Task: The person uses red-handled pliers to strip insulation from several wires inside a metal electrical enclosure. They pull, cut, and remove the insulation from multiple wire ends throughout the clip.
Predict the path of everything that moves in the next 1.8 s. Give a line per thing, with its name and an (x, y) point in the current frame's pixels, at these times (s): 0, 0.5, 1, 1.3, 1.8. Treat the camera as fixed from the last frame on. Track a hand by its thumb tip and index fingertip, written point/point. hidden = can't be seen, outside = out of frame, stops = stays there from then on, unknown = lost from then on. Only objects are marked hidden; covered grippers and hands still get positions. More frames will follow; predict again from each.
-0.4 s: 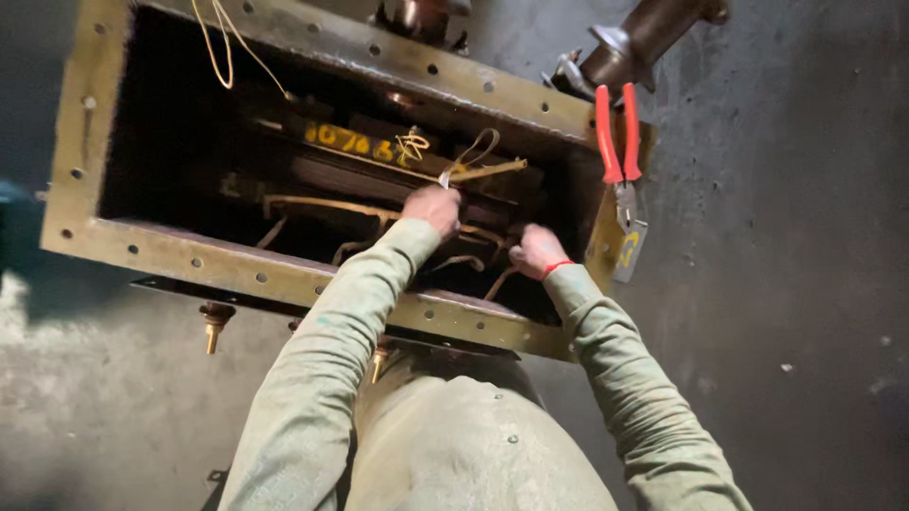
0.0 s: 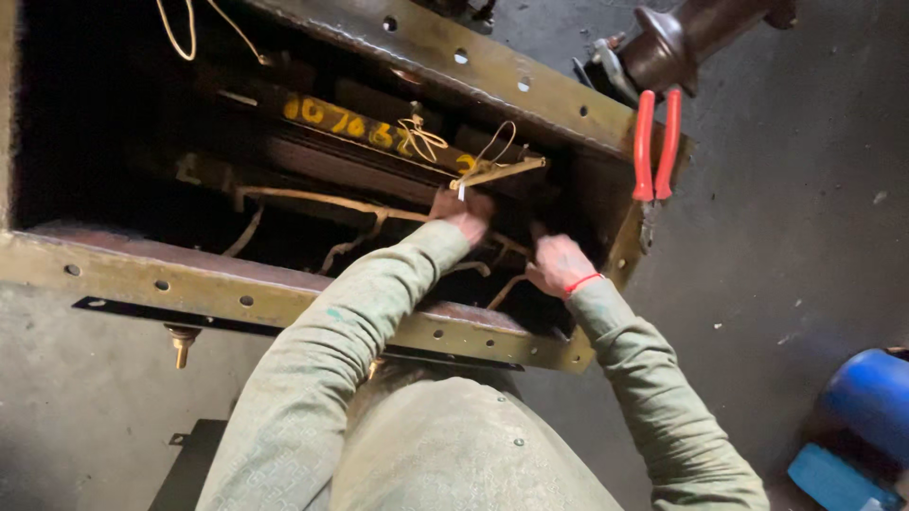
tan insulated wire: (507, 243) (506, 241) (501, 242) (490, 233) (438, 238)
left hand: (477, 212)/(476, 215) (489, 207)/(491, 204) (481, 228)/(476, 214) (470, 225)/(462, 212) (368, 358)/(363, 356)
right hand: (530, 265)/(536, 245) (521, 270)/(528, 239) (518, 270)/(524, 254) (507, 266)/(522, 262) (465, 288)/(471, 272)

